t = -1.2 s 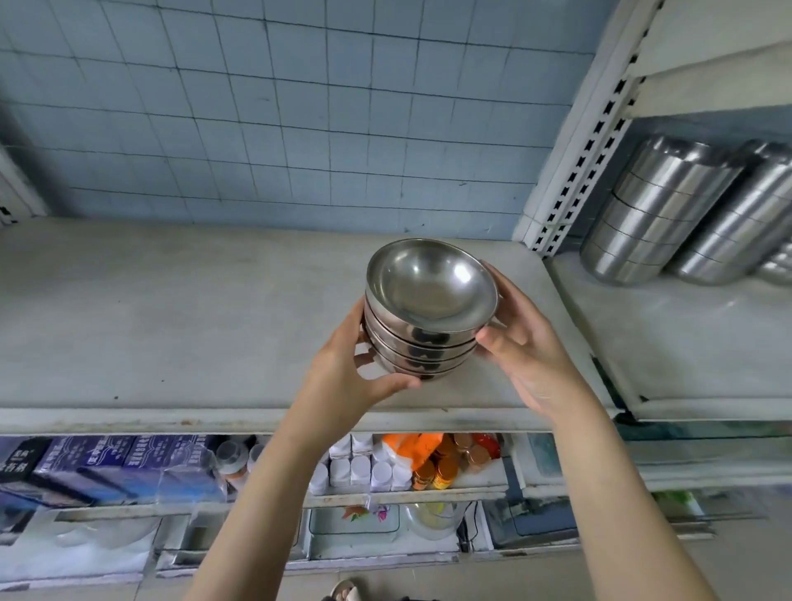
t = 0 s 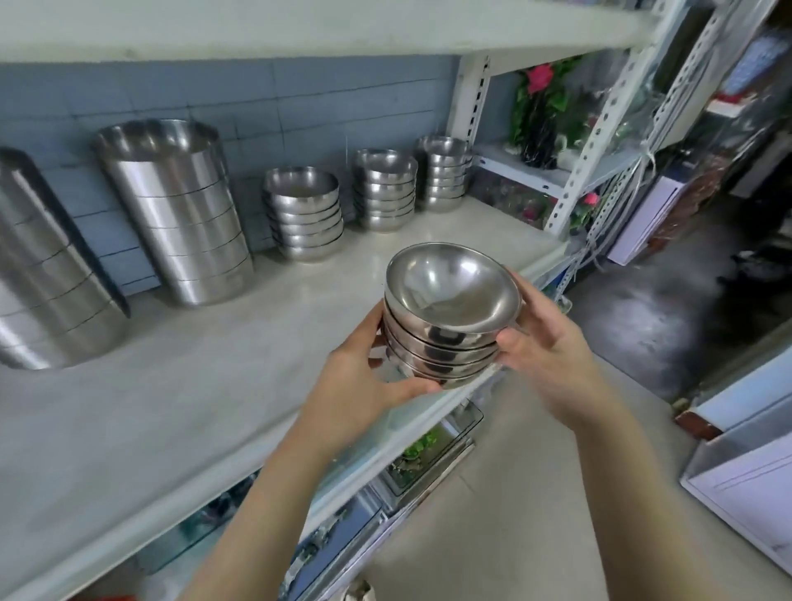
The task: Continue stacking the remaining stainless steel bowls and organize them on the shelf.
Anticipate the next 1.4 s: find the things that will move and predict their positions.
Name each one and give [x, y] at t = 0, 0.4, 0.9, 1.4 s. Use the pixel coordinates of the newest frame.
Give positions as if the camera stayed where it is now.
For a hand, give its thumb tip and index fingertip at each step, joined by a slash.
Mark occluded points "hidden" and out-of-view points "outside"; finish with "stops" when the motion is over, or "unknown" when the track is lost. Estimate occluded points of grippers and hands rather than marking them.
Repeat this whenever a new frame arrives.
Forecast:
stack of small stainless steel bowls: [449, 312] [485, 239] [497, 206] [502, 204]
left hand: [443, 387]/[408, 301] [484, 293]/[454, 240] [506, 246]/[463, 218] [512, 244]/[462, 220]
right hand: [492, 332]/[502, 267] [520, 253]/[520, 209] [527, 209]/[515, 178] [540, 198]/[510, 178]

